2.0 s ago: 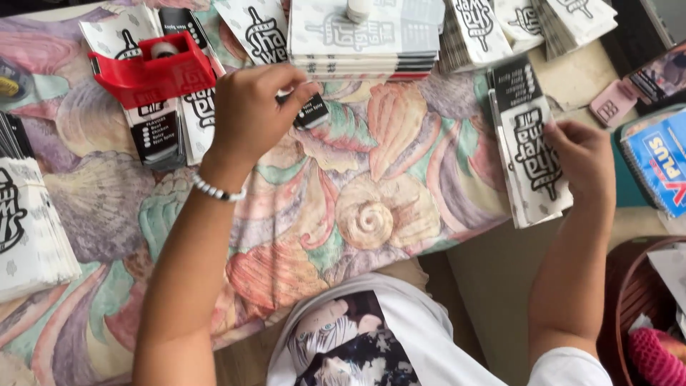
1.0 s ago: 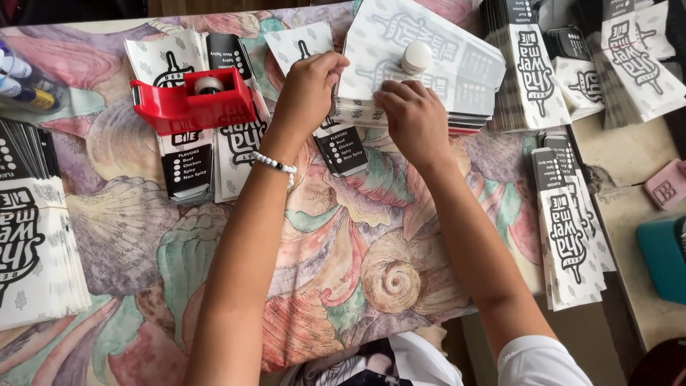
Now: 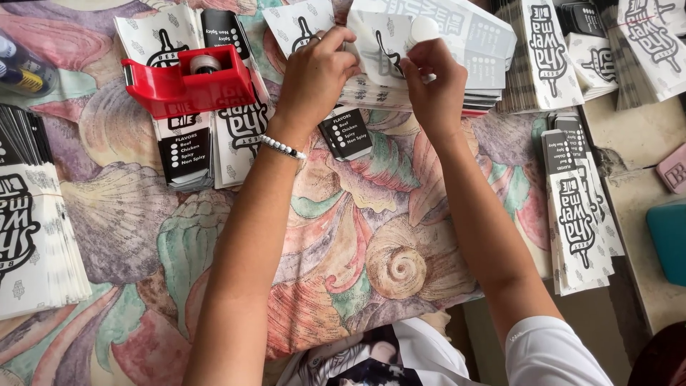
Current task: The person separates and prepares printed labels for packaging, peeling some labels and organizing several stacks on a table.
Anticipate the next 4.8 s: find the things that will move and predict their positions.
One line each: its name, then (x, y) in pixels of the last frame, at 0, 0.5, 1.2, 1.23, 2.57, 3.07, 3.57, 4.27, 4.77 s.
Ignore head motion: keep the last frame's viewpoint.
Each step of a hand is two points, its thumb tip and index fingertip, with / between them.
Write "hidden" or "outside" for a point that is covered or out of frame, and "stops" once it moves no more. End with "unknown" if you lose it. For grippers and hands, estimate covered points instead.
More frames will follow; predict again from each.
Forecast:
black-and-white shawarma wrapper sheet: (431, 39) (437, 41) (443, 41) (443, 41) hidden (485, 59) (420, 174) (395, 162) (398, 173)
left hand: (363, 70)/(356, 64) (360, 59)/(354, 60) (364, 50)/(363, 49) (363, 50)/(362, 49) unknown
right hand: (406, 61)/(411, 63) (387, 67)/(388, 60) (383, 69)/(392, 59) (384, 69)/(391, 61) (410, 41)/(436, 30) (640, 105)/(525, 81) (525, 143)/(464, 152) (467, 175)/(470, 165) (459, 170)/(465, 146)

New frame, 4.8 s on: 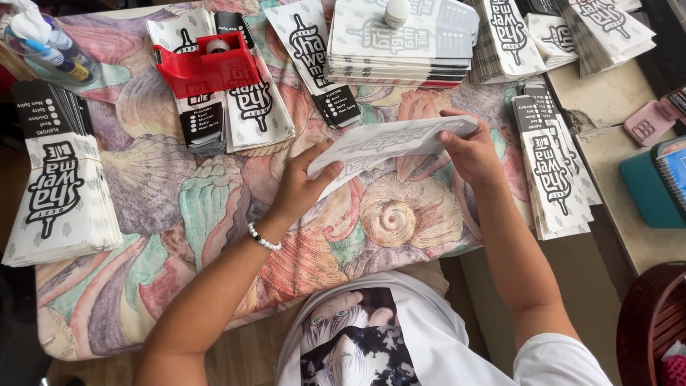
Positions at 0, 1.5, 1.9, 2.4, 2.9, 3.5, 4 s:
black-and-white shawarma wrapper sheet: (388, 145) (378, 126) (381, 127) (382, 123) (373, 127) (385, 212) (383, 213)
left hand: (342, 165)/(343, 151) (330, 151)/(334, 145) (335, 149)/(336, 138) (333, 153)/(334, 137) (333, 161)/(336, 173) (336, 160)/(337, 157) (334, 163)/(336, 160)
right hand: (441, 135)/(445, 114) (423, 140)/(431, 127) (422, 136)/(428, 125) (443, 102)/(453, 80) (397, 93)/(399, 91) (376, 163)/(373, 160) (383, 162)/(381, 161)

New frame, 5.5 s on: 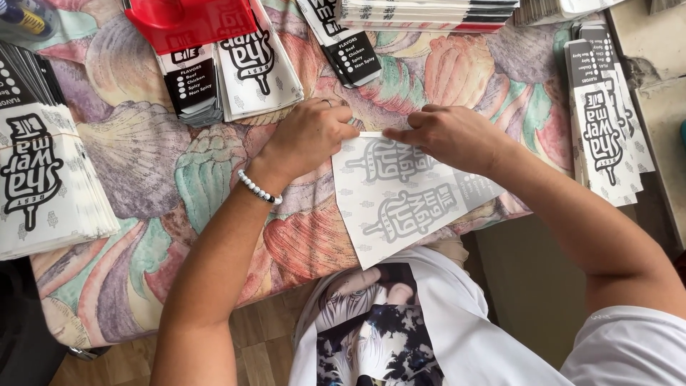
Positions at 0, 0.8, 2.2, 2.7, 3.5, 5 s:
left hand: (337, 128)/(351, 140) (348, 148)/(370, 132) (354, 157)/(372, 131) (361, 152)/(386, 137) (367, 159)/(394, 136) (357, 152)/(371, 137)
right hand: (420, 145)/(392, 135) (415, 140)/(382, 134) (467, 141)/(445, 133) (473, 140)/(431, 132) (466, 144)/(472, 144) (393, 154)/(385, 143)

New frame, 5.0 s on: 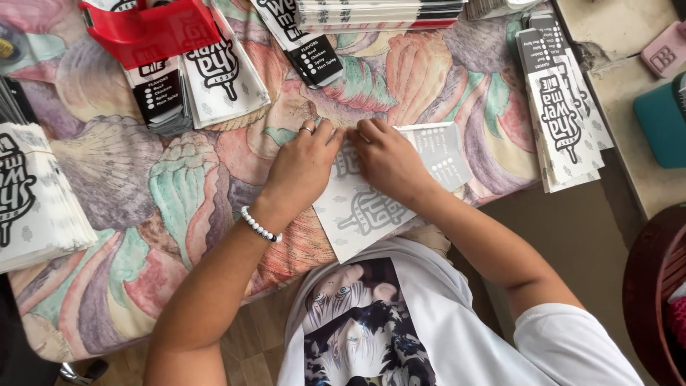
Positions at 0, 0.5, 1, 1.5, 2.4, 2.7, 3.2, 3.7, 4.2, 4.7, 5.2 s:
black-and-white shawarma wrapper sheet: (386, 188) (382, 183) (378, 185) (382, 184) (415, 92) (414, 88) (397, 138) (386, 131) (404, 140) (404, 149) (395, 150)
left hand: (326, 148)/(339, 133) (318, 145)/(329, 136) (322, 144)/(330, 138) (388, 155)/(376, 123) (361, 121)/(349, 115) (359, 145)/(352, 125) (335, 146)/(326, 98) (308, 132)/(312, 128) (328, 174)/(334, 175) (330, 185)/(332, 187) (330, 186)/(333, 186)
right hand: (361, 148)/(354, 139) (414, 136)/(413, 130) (420, 133)/(419, 132) (440, 132)/(435, 127) (440, 129)/(447, 130) (449, 120)/(450, 116) (402, 99)/(413, 100) (392, 127)/(391, 109) (371, 197)/(363, 186) (372, 185)/(372, 184) (372, 181)/(368, 182)

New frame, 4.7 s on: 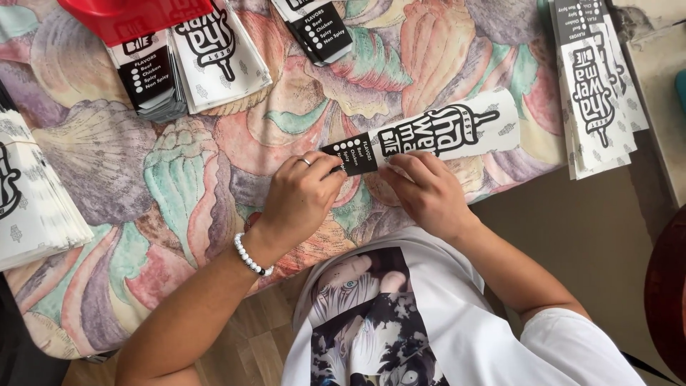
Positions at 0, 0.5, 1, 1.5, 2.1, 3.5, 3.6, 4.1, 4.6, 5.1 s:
left hand: (339, 174)/(342, 176) (340, 175)/(343, 175) (340, 174)/(342, 175) (342, 180)/(353, 176) (344, 178)/(353, 171) (345, 176)/(353, 172) (345, 177)/(353, 172) (346, 178)/(354, 173) (347, 175)/(358, 169) (343, 177)/(371, 165)
right hand: (386, 174)/(385, 173) (385, 169)/(381, 170) (423, 167)/(418, 163) (453, 162)/(449, 160) (416, 169)/(412, 166) (478, 159)/(472, 157) (483, 163)/(476, 160) (397, 150)/(387, 143) (399, 125)/(399, 129) (480, 103)/(465, 98)

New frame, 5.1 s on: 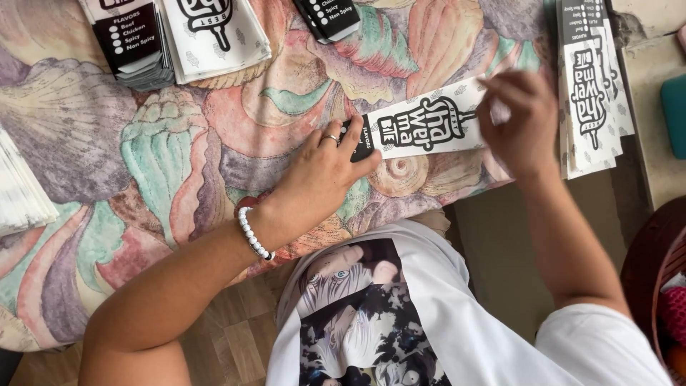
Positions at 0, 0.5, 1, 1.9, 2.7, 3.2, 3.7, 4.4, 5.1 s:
black-and-white shawarma wrapper sheet: (423, 123) (415, 122) (417, 121) (419, 120) (415, 122) (412, 123) (490, 137) (416, 130) (523, 130)
left hand: (342, 164)/(372, 153) (342, 162)/(367, 156) (347, 160)/(358, 157) (341, 163)/(364, 154) (348, 159)/(366, 151) (364, 124)/(351, 107) (421, 126)/(422, 122) (356, 118)/(356, 117) (416, 79)/(386, 71)
right hand: (485, 96)/(471, 90) (483, 147)/(462, 144) (471, 152)/(463, 145) (400, 122)/(383, 114) (455, 158)/(447, 159) (469, 161)/(462, 158) (432, 129)/(438, 116) (573, 92)/(601, 58) (561, 121)/(560, 101)

